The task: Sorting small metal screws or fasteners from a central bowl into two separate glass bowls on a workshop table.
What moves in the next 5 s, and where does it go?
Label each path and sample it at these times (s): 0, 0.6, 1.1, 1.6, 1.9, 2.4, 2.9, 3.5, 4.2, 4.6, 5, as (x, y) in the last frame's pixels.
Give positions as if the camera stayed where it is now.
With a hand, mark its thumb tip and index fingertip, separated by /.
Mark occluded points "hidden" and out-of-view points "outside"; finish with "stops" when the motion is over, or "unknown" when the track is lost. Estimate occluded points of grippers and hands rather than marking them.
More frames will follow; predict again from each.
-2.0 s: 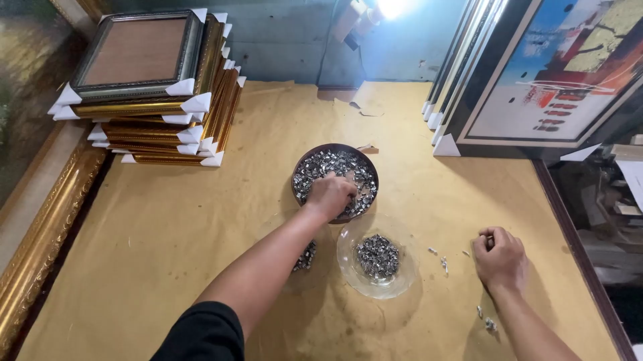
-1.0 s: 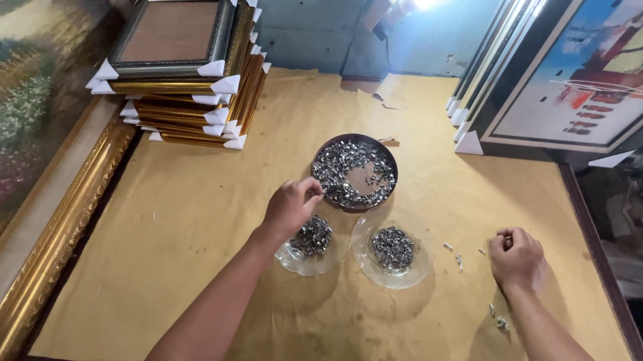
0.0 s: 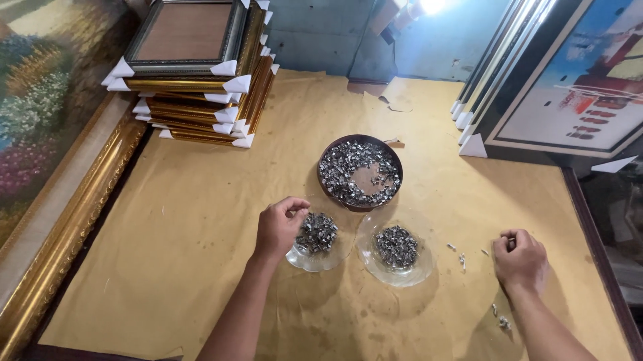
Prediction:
pinch of small metal fasteners: hidden hidden hidden hidden hidden hidden (372, 161) (351, 189) hidden hidden hidden
left hand: (305, 210)/(310, 207) (309, 211)/(312, 208) (319, 218)/(316, 212) (349, 194)/(352, 189) (367, 177)/(370, 174) (369, 184)/(370, 180) (361, 164)/(373, 162) (345, 200)/(356, 191) (316, 216)/(325, 202) (352, 185)/(353, 183) (353, 159)/(356, 169)

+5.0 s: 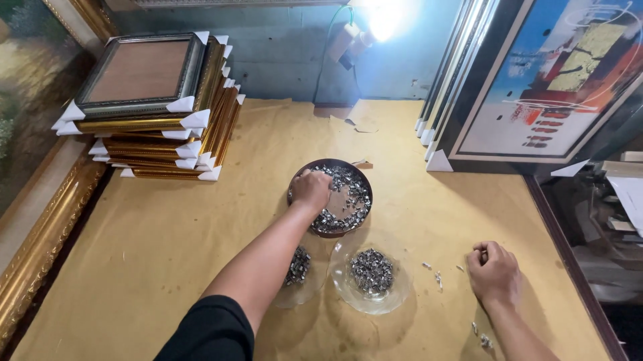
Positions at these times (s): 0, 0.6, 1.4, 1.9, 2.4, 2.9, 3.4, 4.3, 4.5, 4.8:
pinch of small metal fasteners: hidden hidden hidden hidden (311, 219) (284, 256) hidden hidden hidden hidden
left hand: (320, 185)/(325, 195) (327, 195)/(334, 194) (329, 184)/(330, 185) (339, 192)/(335, 193) (309, 220)/(310, 220) (284, 260)/(281, 261) (292, 229)/(295, 219) (322, 213)/(335, 217) (330, 215)/(334, 219) (330, 210)/(327, 211)

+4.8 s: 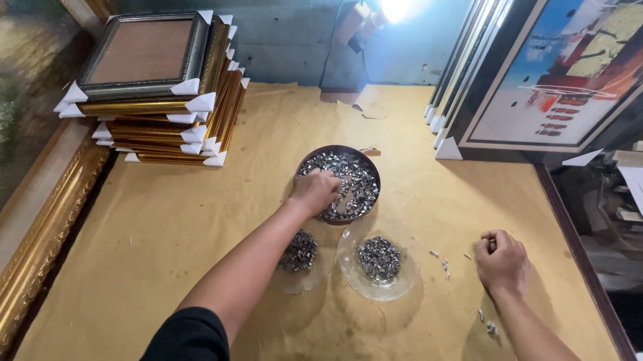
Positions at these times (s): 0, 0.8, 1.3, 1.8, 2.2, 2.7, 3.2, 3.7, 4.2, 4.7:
pinch of small metal fasteners: hidden hidden hidden hidden hidden hidden (342, 190) (339, 189) (375, 229) hidden
left hand: (337, 196)/(334, 197) (338, 201)/(333, 202) (333, 195)/(339, 191) (343, 194)/(346, 193) (342, 198)/(347, 202) (345, 199)/(348, 200) (342, 188)/(342, 193) (339, 191)/(343, 186) (374, 229)/(377, 221) (365, 233)/(364, 220)

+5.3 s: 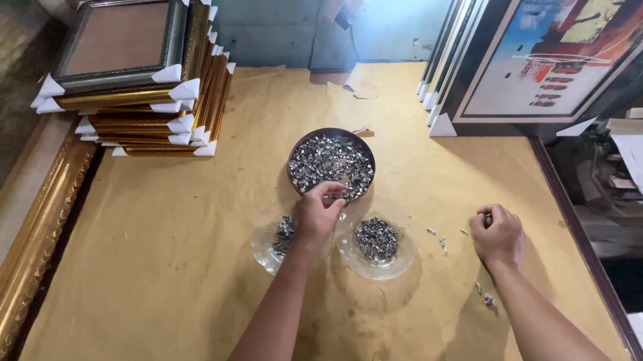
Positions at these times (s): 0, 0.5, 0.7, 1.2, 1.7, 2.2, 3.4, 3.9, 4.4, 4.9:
pinch of small metal fasteners: hidden hidden hidden hidden hidden hidden (337, 186) (295, 207) (284, 226) hidden
left hand: (341, 203)/(345, 187) (331, 192)/(338, 192) (333, 187)/(336, 189) (337, 178)/(334, 172) (331, 175)/(335, 174) (336, 179)/(336, 182) (334, 186)/(336, 188) (293, 208)/(296, 207) (274, 228)/(288, 222) (271, 233)/(289, 222)

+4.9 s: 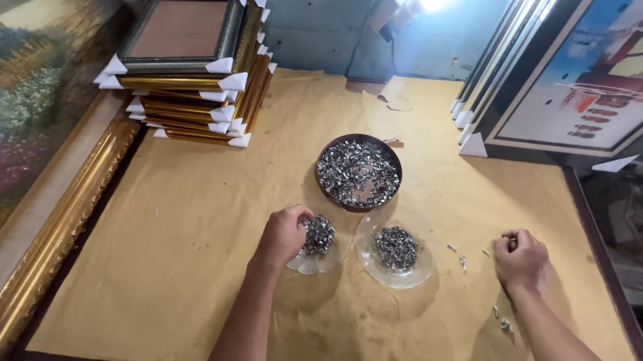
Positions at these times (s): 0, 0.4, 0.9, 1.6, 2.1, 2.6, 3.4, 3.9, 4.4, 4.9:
left hand: (294, 225)/(312, 218) (309, 213)/(311, 204) (346, 186)/(351, 193) (352, 184)/(362, 185) (354, 179)/(358, 180) (347, 178)/(351, 185) (287, 198)/(300, 191) (269, 211)/(271, 193) (273, 212)/(271, 186) (273, 213)/(272, 188)
right hand: (504, 240)/(503, 241) (507, 241)/(504, 242) (505, 240)/(503, 241) (506, 242)/(503, 241) (506, 241)/(502, 242) (507, 241)/(504, 242) (504, 241)/(502, 241) (508, 241)/(505, 241) (503, 242)/(496, 233) (370, 189)/(368, 185)

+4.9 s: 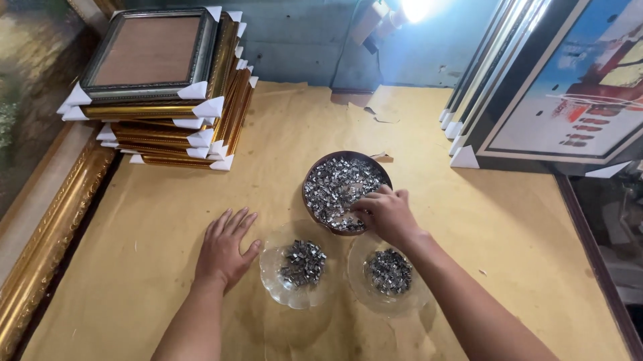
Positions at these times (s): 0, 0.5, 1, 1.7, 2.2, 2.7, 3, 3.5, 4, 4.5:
pinch of small metal fasteners: hidden hidden hidden (337, 213) (352, 202) (400, 242) hidden hidden hidden hidden
right hand: (358, 214)/(356, 210) (347, 208)/(351, 204) (347, 208)/(351, 208) (339, 215)/(336, 210) (349, 210)/(352, 208) (413, 249)/(399, 241) (423, 252)/(408, 237) (375, 249)/(370, 251) (350, 218)/(349, 216) (337, 218)/(335, 215)

